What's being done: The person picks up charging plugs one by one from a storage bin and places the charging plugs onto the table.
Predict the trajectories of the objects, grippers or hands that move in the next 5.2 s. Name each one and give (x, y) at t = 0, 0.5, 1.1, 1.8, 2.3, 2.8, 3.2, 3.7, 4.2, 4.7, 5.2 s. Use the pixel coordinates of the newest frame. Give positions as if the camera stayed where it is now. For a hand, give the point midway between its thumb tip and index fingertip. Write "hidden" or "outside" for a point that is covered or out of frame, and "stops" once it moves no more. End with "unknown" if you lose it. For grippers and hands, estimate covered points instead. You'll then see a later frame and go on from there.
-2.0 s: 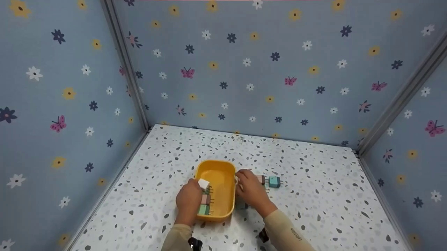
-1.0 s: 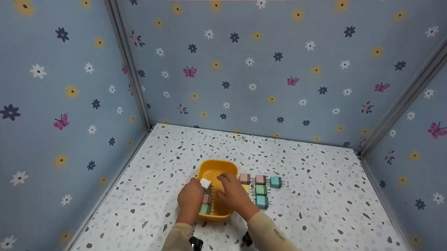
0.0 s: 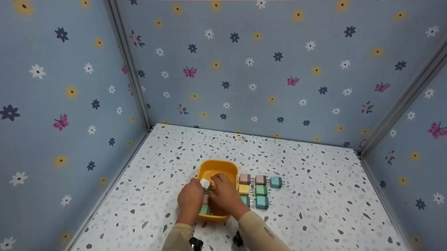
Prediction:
white charging plug: (205, 183) (205, 183) (204, 183) (203, 183) (204, 183) (203, 182) (205, 181) (209, 179) (215, 177) (222, 176) (229, 176)
right hand: (205, 180) (203, 181) (202, 184) (201, 183) (200, 181) (201, 180) (201, 178) (205, 175) (212, 173) (219, 173) (226, 172)

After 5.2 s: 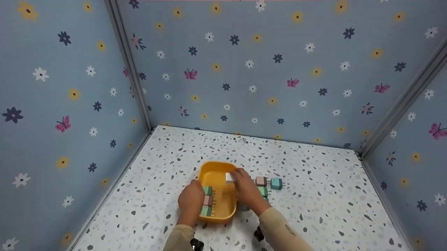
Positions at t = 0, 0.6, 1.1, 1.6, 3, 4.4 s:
white charging plug: (230, 177) (235, 176) (241, 176) (249, 179) (266, 185) (274, 191)
right hand: (226, 173) (233, 173) (238, 173) (246, 174) (262, 180) (270, 186)

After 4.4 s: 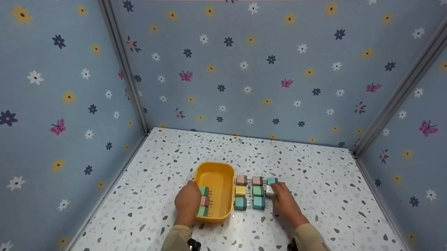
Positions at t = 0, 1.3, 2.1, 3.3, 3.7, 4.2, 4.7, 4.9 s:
right hand: (266, 185) (269, 187) (269, 187) (250, 178) (238, 177) (223, 181) (210, 189) (207, 191)

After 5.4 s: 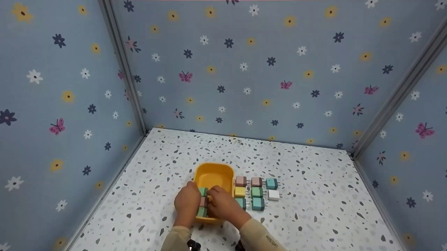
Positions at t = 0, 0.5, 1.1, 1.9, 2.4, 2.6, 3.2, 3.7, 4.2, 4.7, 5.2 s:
pink charging plug: (203, 202) (203, 202) (203, 202) (202, 202) (202, 201) (202, 200) (202, 200) (203, 200) (208, 199) (216, 197) (224, 195)
right hand: (203, 195) (201, 196) (200, 196) (197, 197) (198, 197) (197, 197) (199, 197) (198, 197) (204, 198) (210, 196) (221, 192)

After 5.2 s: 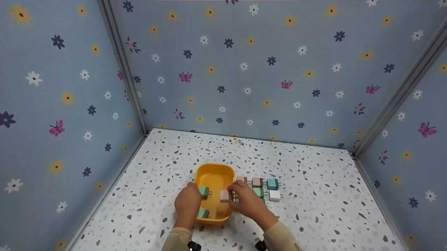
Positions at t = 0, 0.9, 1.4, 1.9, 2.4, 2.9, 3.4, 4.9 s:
pink charging plug: (225, 196) (245, 194) (252, 195) (260, 194) (269, 196) (274, 202) stops
right hand: (221, 193) (240, 192) (249, 191) (258, 191) (265, 193) (270, 199) stops

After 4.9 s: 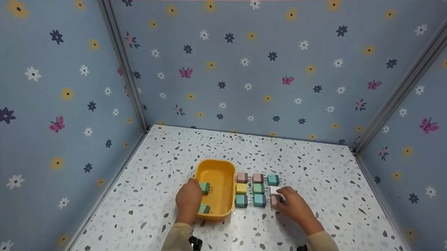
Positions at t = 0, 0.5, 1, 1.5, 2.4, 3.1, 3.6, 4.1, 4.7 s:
right hand: (269, 194) (261, 189) (242, 188) (224, 188) (203, 199) (197, 201) stops

